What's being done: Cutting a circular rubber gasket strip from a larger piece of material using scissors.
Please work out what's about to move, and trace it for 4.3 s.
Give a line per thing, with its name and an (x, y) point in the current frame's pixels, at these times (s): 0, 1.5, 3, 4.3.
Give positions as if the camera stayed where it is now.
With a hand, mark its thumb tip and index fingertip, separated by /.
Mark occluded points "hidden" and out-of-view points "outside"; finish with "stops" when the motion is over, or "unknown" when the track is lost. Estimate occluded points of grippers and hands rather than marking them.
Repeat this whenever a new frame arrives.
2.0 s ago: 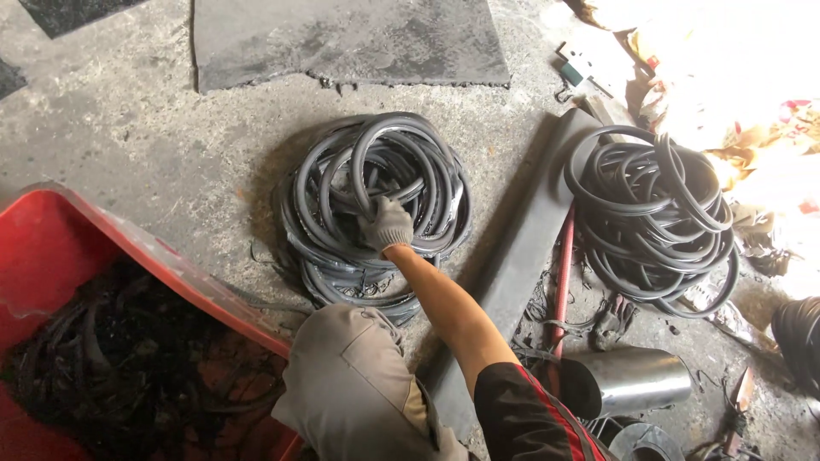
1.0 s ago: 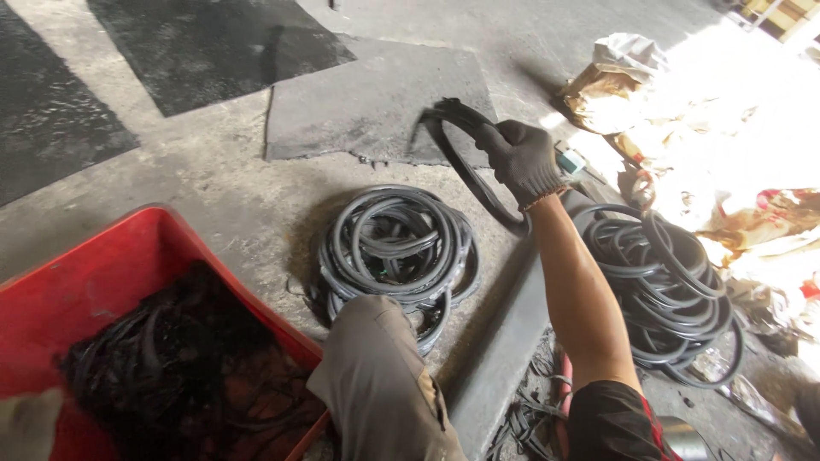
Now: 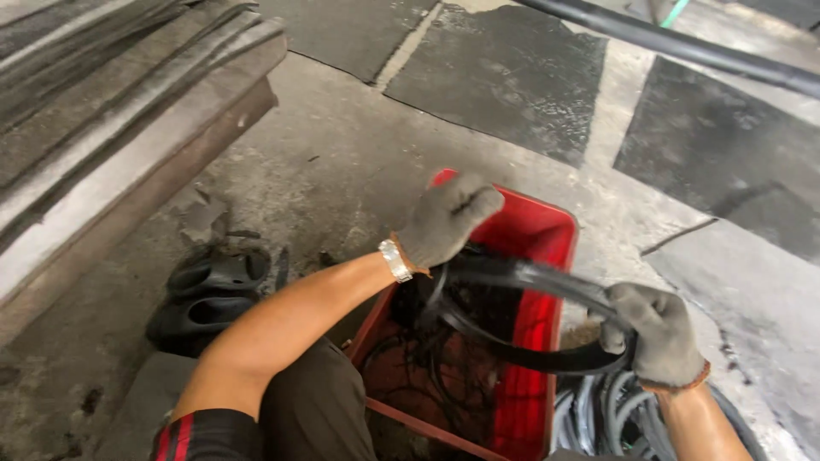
black rubber gasket ring: (528, 314) (509, 338) (600, 318) (514, 332)
thin black rubber trim strip: hidden hidden (476, 239) (445, 275)
left hand: (494, 198)/(476, 207) (543, 283)/(499, 293) (467, 193)/(467, 196) (477, 218)/(464, 239)
right hand: (623, 291)/(605, 306) (526, 311)/(525, 342) (765, 327)/(712, 347) (590, 337)/(589, 377)

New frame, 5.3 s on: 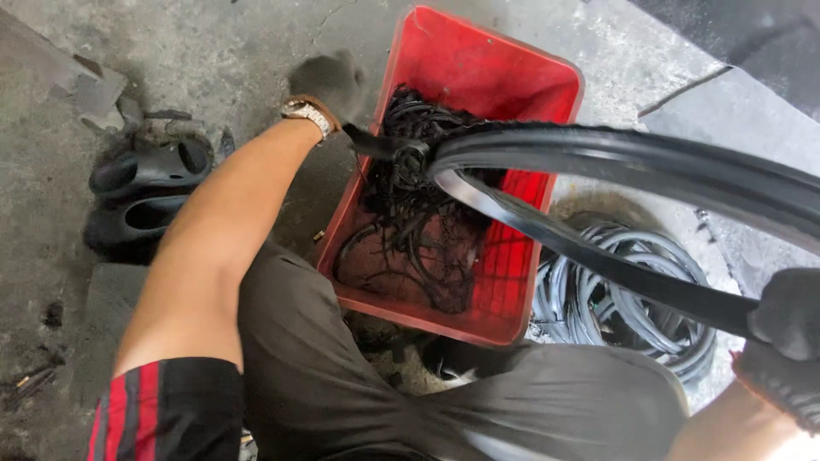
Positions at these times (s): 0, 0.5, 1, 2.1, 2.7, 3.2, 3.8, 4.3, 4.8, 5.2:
black rubber gasket ring: hidden hidden (658, 163) (492, 232) (637, 204) (659, 210) (579, 176) (507, 247) (594, 219) (637, 196)
thin black rubber trim strip: (382, 145) (482, 132) hidden hidden (357, 133) (453, 136) (416, 138) (374, 140) (347, 162) (374, 147)
left hand: (357, 65)/(343, 77) (475, 94)/(513, 130) (483, 75)/(487, 80) (552, 142)/(507, 170) (378, 51)/(351, 87) (446, 56)/(426, 89) (495, 53)/(446, 83) (586, 171)/(515, 190) (420, 56)/(397, 104) (536, 168)/(489, 181)

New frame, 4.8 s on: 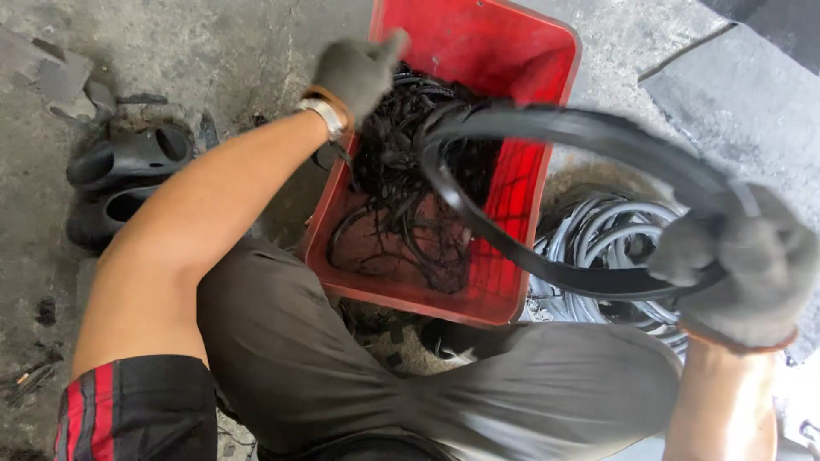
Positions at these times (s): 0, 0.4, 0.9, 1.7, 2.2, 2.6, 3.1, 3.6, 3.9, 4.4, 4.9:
black rubber gasket ring: (583, 202) (627, 176) (596, 188) (552, 213) (666, 176) (566, 199) (516, 203) (592, 175) (566, 186) (523, 227) (566, 192)
thin black rubber trim strip: (331, 151) (358, 135) stops
left hand: (402, 35)/(380, 88) (523, 151)/(475, 166) (650, 118)/(647, 131) (605, 233)/(572, 243) (503, 198)/(491, 186) (633, 221)/(628, 212) (584, 219)/(589, 229) (499, 192)/(488, 193) (585, 230)/(608, 213) (562, 241)/(555, 248) (476, 151)/(469, 152)
right hand: (735, 222)/(691, 210) (722, 208)/(720, 185) (733, 173)/(703, 166) (650, 192)/(638, 194) (801, 196)/(757, 209) (663, 199)/(659, 195) (589, 185)/(593, 205) (683, 183)/(678, 169) (666, 179)/(653, 184) (583, 214)/(575, 200) (638, 215)/(631, 201)

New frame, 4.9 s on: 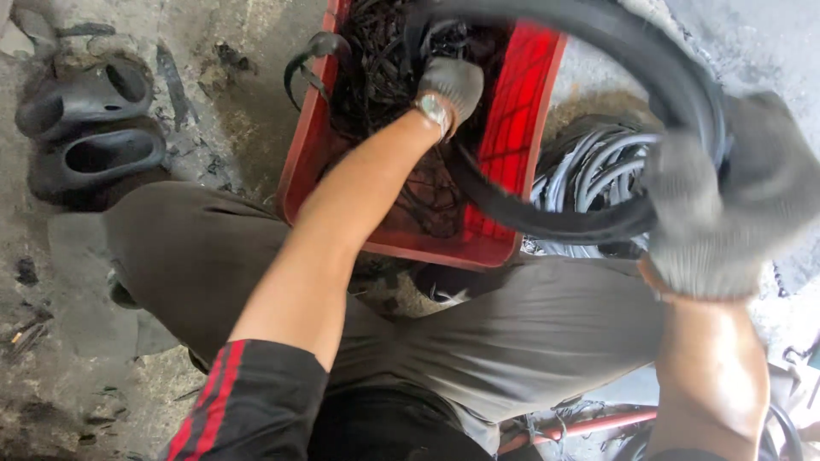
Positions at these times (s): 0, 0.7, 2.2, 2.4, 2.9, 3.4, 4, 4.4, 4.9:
black rubber gasket ring: (566, 115) (514, 52) (416, 53) (487, 57) (440, 62) (435, 53) (486, 15) (422, 142) (491, 45)
left hand: (466, 81)/(459, 83) (529, 112)/(487, 104) outside/(430, 19) (532, 4)/(484, 40) outside outside/(461, 30) outside/(485, 6) (488, 94)/(444, 116) outside
right hand: (654, 139)/(644, 125) (563, 55)/(532, 83) (389, 172)/(396, 102) (379, 177)/(388, 140) (412, 248)/(416, 242) (390, 211)/(405, 174) (418, 208)/(414, 202) (413, 179)/(417, 170) (428, 258)/(421, 249)

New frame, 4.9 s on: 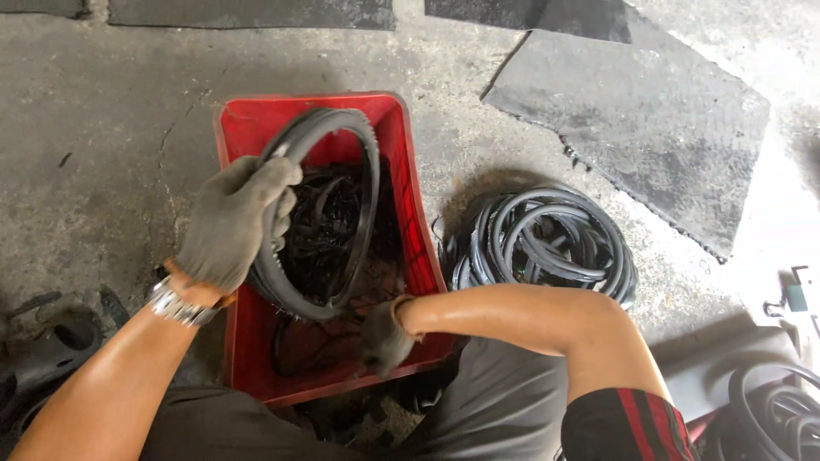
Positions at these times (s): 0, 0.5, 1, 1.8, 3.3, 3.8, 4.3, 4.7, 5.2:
black rubber gasket ring: (315, 214) (259, 252) (261, 240) (267, 259) (309, 237) (370, 235) (414, 234) (385, 245) (358, 254)
green-handled scissors: hidden hidden hidden hidden hidden hidden (549, 278) (556, 279) (568, 280)
left hand: (285, 166)/(296, 188) (213, 196)/(235, 207) (239, 216)/(255, 226) (218, 180)/(253, 208) (312, 230)/(283, 215) unknown
right hand: (379, 369)/(373, 363) (405, 301)/(415, 296) (314, 336)/(295, 279) (344, 367)/(350, 357) (454, 227)/(455, 206) (570, 316)/(572, 311) (544, 280)/(544, 292) (510, 280)/(518, 286) (589, 296)/(610, 307)

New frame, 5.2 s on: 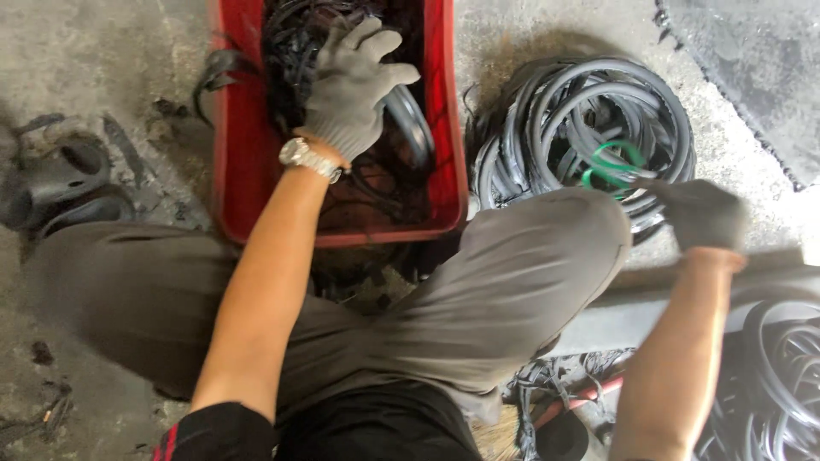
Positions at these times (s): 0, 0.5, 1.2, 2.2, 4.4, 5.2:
black rubber gasket ring: (365, 90) (344, 100) (362, 96) (356, 60) (344, 61) (366, 68)
green-handled scissors: (621, 170) (754, 300) (516, 260) (536, 218) hidden (440, 153)
left hand: (381, 80)/(406, 81) (395, 98)/(295, 40) (330, 59)/(387, 49) (304, 5)/outside (332, 34)/(390, 20) (352, 29)/(411, 25)
right hand: (642, 191)/(662, 209) outside/(793, 313) (520, 195)/(527, 200) (516, 240)/(533, 234) unknown

